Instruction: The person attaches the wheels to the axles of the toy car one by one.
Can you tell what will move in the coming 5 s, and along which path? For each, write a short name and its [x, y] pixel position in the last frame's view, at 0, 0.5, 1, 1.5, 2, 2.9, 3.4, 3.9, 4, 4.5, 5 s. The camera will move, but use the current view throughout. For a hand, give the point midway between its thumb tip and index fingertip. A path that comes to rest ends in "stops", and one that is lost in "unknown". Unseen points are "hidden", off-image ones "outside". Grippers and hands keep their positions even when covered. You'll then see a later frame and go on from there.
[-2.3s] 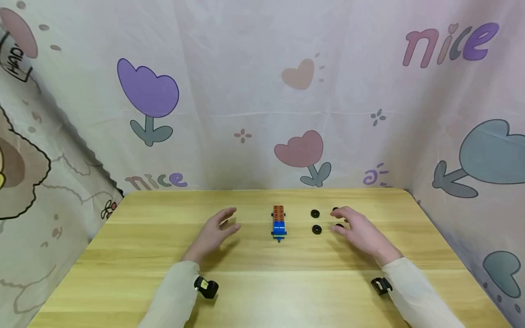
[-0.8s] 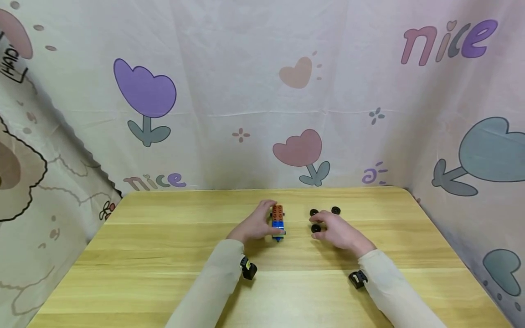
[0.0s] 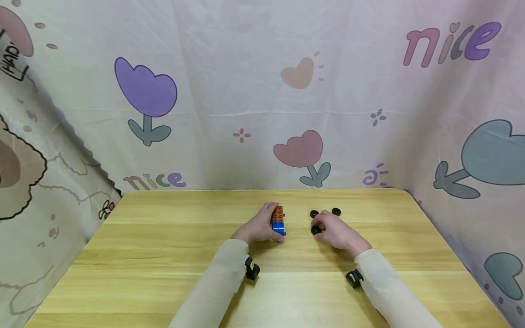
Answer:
black toy wheel: [316, 230] [315, 229] [312, 227] [312, 227] [311, 228] [305, 225] [300, 227] [296, 231] [295, 231] [293, 233] [291, 234]
right hand: [309, 233] [309, 232] [307, 231] [307, 230] [307, 231] [299, 229] [295, 230] [289, 234] [288, 234] [286, 237] [284, 238]

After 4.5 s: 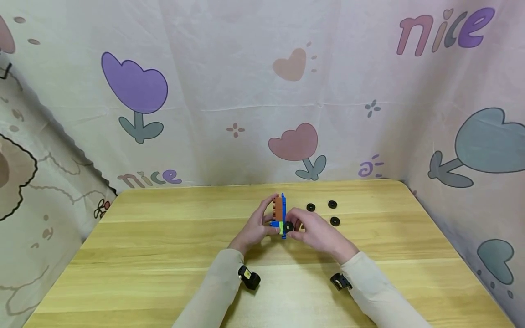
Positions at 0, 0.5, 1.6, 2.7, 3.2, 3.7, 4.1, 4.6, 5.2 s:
black toy wheel: [289, 227] [287, 228] [285, 227] [288, 228] [286, 229] [283, 231] stops
right hand: [282, 231] [280, 232] [283, 231] [285, 230] [283, 230] [287, 230] [298, 229] [313, 228] [327, 222]

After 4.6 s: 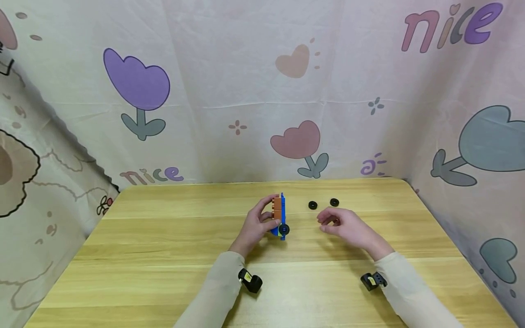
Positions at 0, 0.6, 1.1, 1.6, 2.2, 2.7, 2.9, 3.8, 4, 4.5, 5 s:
black toy wheel: [336, 220] [336, 220] [337, 219] [337, 218] [334, 220] [328, 217] [327, 216] [315, 211] [312, 210] [306, 209] [298, 208]
right hand: [315, 226] [330, 220] [332, 219] [331, 221] [329, 223] [324, 220] [321, 219] [310, 214] [307, 214] [300, 213] [292, 211]

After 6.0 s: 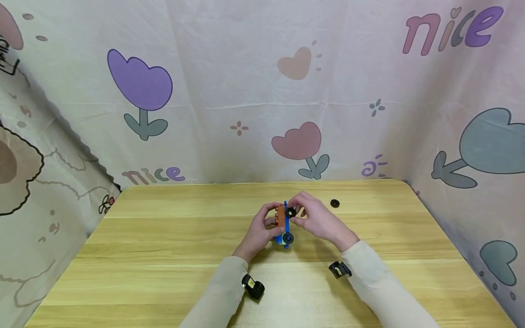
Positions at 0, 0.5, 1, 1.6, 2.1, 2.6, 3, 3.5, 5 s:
black toy wheel: [291, 212] [290, 213] [289, 213] [286, 213] [285, 213] [286, 213] [288, 213] [290, 214] [298, 226]

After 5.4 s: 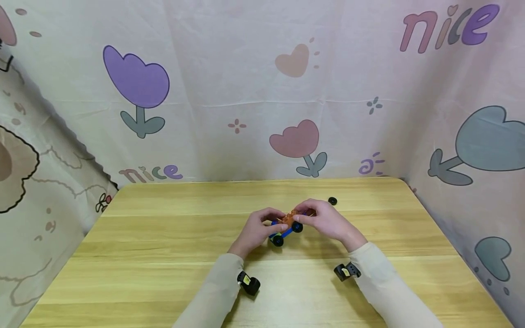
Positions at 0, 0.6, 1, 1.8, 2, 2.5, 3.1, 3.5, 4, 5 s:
blue and orange toy car: [285, 226] [286, 221] [287, 219] [285, 214] [285, 214] [285, 214] [286, 207] [283, 207] [278, 210] [274, 215]
black toy wheel: [278, 241] [277, 235] [279, 234] [278, 225] hidden hidden hidden hidden [279, 202] [278, 204]
black toy wheel: [297, 227] [298, 224] [299, 224] [296, 223] [297, 222] [298, 222] hidden hidden hidden [281, 228]
left hand: [282, 222] [277, 219] [277, 219] [274, 214] [275, 215] [275, 214] [272, 205] [268, 201] stops
right hand: [289, 216] [291, 214] [292, 212] [294, 217] [294, 215] [294, 216] [293, 214] [288, 218] [282, 227] [283, 227]

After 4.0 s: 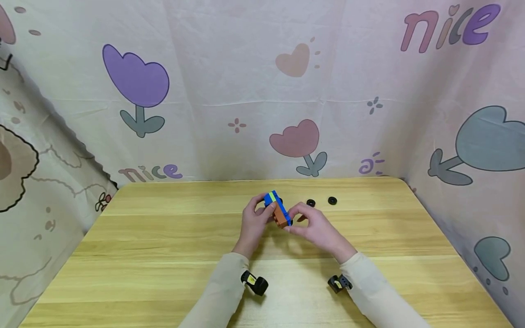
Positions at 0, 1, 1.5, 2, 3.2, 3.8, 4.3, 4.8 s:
blue and orange toy car: [278, 210] [273, 214] [270, 216] [272, 219] stops
left hand: [267, 200] [266, 202] [262, 204] [267, 207] stops
right hand: [282, 226] [283, 227] [302, 211] [306, 203] [306, 208] stops

